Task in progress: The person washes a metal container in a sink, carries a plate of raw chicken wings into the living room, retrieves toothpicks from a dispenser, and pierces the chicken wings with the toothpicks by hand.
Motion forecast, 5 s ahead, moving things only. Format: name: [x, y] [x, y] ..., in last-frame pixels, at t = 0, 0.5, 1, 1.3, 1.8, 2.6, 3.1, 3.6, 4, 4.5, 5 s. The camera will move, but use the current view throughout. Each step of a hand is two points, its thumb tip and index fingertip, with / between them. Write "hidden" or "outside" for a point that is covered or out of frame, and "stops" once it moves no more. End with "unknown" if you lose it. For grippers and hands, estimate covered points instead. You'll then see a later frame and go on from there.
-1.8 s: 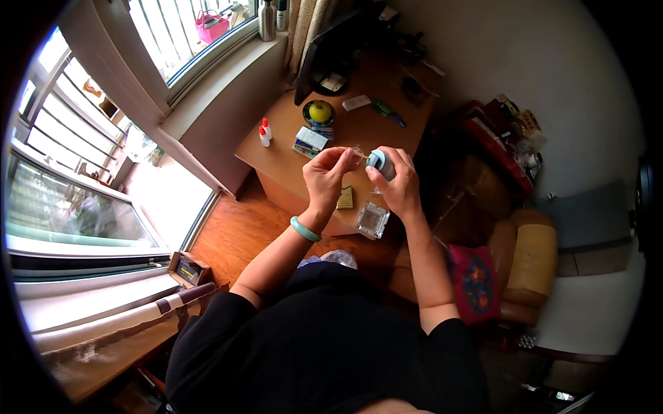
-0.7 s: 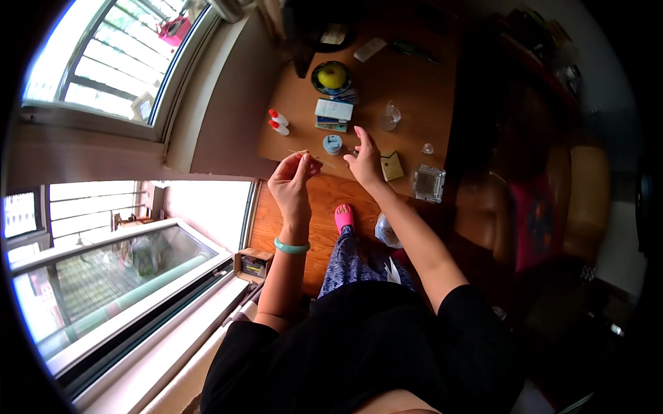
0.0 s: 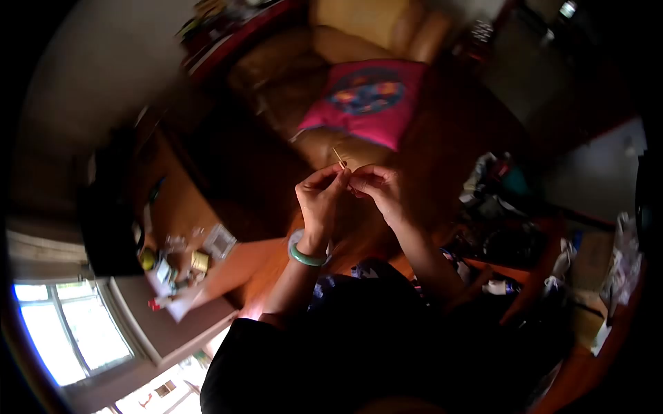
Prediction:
wooden toothpicks: [340, 159] [462, 81] [491, 39] [521, 40] [542, 36] [552, 31] [542, 17] [526, 1] outside outside outside
wooden toothpicks: hidden [464, 100] [496, 45] [522, 46] [547, 46] [553, 34] [543, 18] [529, 1] outside outside outside
left hand: [343, 174]/[342, 167] [467, 88]/[467, 84] [494, 38]/[493, 39] [523, 40]/[523, 40] [543, 35]/[543, 35] [553, 32]/[553, 32] [543, 17]/[542, 17] [527, 0]/[526, 1] outside outside outside
right hand: [353, 178]/[352, 177] [472, 94]/[467, 96] [501, 48]/[500, 47] [523, 48]/[523, 47] [548, 48]/[547, 47] [553, 34]/[553, 34] [544, 18]/[542, 18] outside/[528, 0] outside outside outside

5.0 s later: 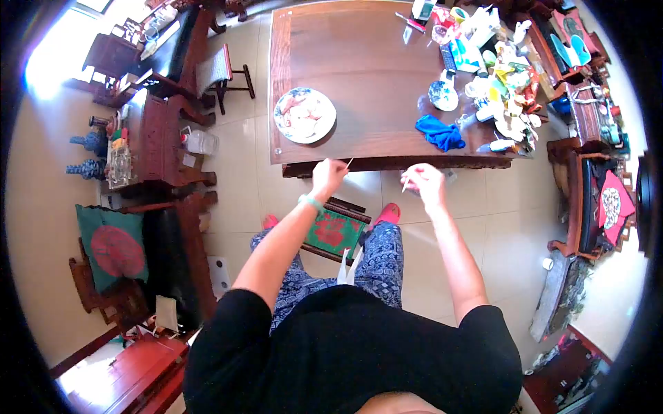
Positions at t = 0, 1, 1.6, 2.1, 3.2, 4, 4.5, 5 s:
wooden toothpicks: [348, 164] [373, 126] stops
wooden toothpicks: [405, 185] [371, 120] [339, 163] [326, 185] [325, 129] [309, 133] [314, 121] [319, 120]
green and red folding stool: [334, 230] [329, 218] hidden hidden [318, 201] stops
left hand: [356, 158]/[354, 158] [331, 208]/[331, 209] [335, 206]/[335, 202] [328, 183]/[328, 173] [284, 139]/[271, 130] [288, 138]/[279, 127] [297, 138]/[290, 135] [296, 140]/[290, 137]
right hand: [420, 162]/[419, 161] [382, 117]/[383, 116] [346, 161]/[346, 158] [331, 182]/[333, 178] [329, 128]/[330, 124] [312, 130]/[313, 126] [316, 123]/[318, 119] [320, 120]/[322, 118]

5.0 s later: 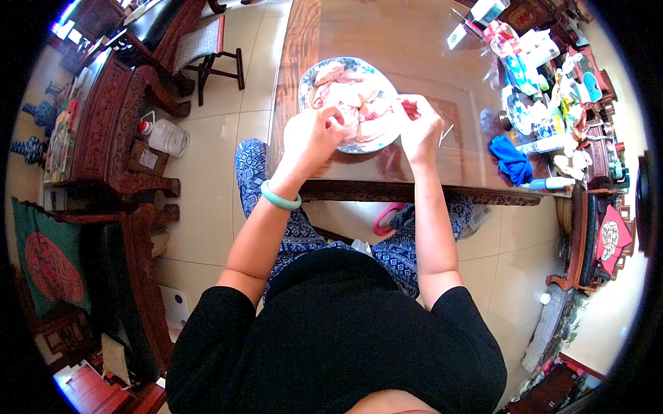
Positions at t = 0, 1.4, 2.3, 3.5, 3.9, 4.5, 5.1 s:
wooden toothpicks: [395, 102] [372, 109] [366, 110] [367, 120] [376, 117] [372, 118] [361, 117]
right hand: [397, 103]/[400, 100] [372, 110]/[376, 105] [369, 112]/[374, 105] [369, 117]/[374, 111] [377, 117]/[383, 112] [372, 120]/[378, 114] [363, 120]/[368, 113]

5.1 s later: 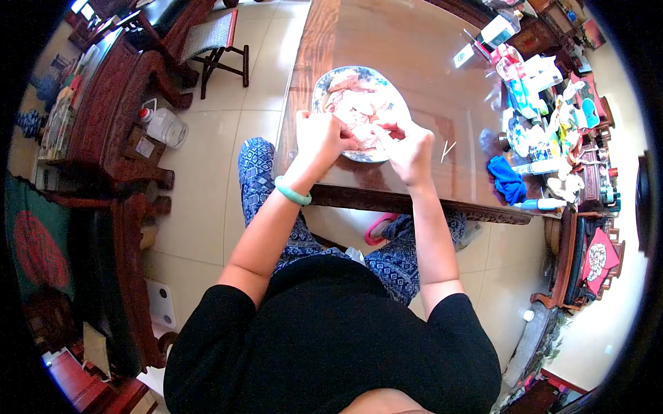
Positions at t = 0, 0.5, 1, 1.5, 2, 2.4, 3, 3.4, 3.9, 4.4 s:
wooden toothpicks: [373, 127] [368, 123] [367, 119] [387, 112] [388, 120] [380, 114] [403, 123] [422, 142] [426, 147] [405, 132]
raw chicken wing: [363, 135] [363, 135] [363, 134] [366, 133] [367, 133] [366, 133] [368, 132] [359, 104] hidden hidden
left hand: [356, 144]/[349, 140] [357, 146]/[348, 140] [356, 146]/[349, 140] [356, 145]/[349, 140] [356, 144]/[350, 140] [356, 145]/[350, 140] [360, 147]/[351, 143] [369, 131]/[370, 125] [385, 132]/[382, 122] [359, 141]/[353, 139]
right hand: [375, 130]/[380, 124] [373, 121]/[378, 117] [372, 115]/[379, 110] [381, 114]/[388, 109] [389, 119]/[394, 117] [383, 122]/[389, 115] [409, 121]/[410, 118] [434, 141]/[433, 137] [442, 146]/[441, 143] [413, 135]/[416, 131]

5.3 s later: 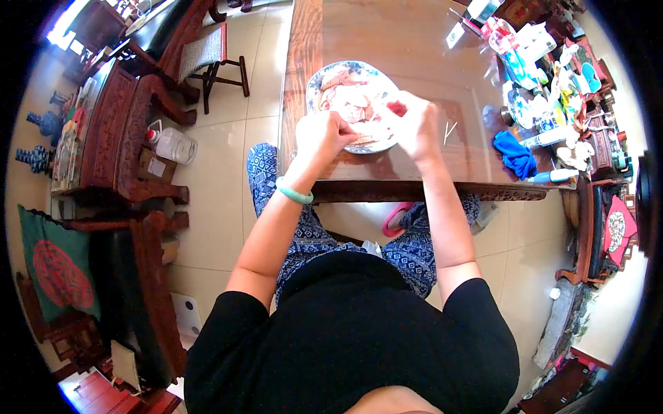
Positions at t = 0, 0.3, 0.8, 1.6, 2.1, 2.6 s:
wooden toothpicks: [374, 108] [373, 105] [370, 102] [370, 112] [370, 127] [373, 126]
right hand: [378, 110]/[385, 103] [374, 112]/[378, 107] [373, 104]/[377, 96] [372, 110]/[378, 105] [378, 123]/[379, 117] [382, 120]/[386, 115]

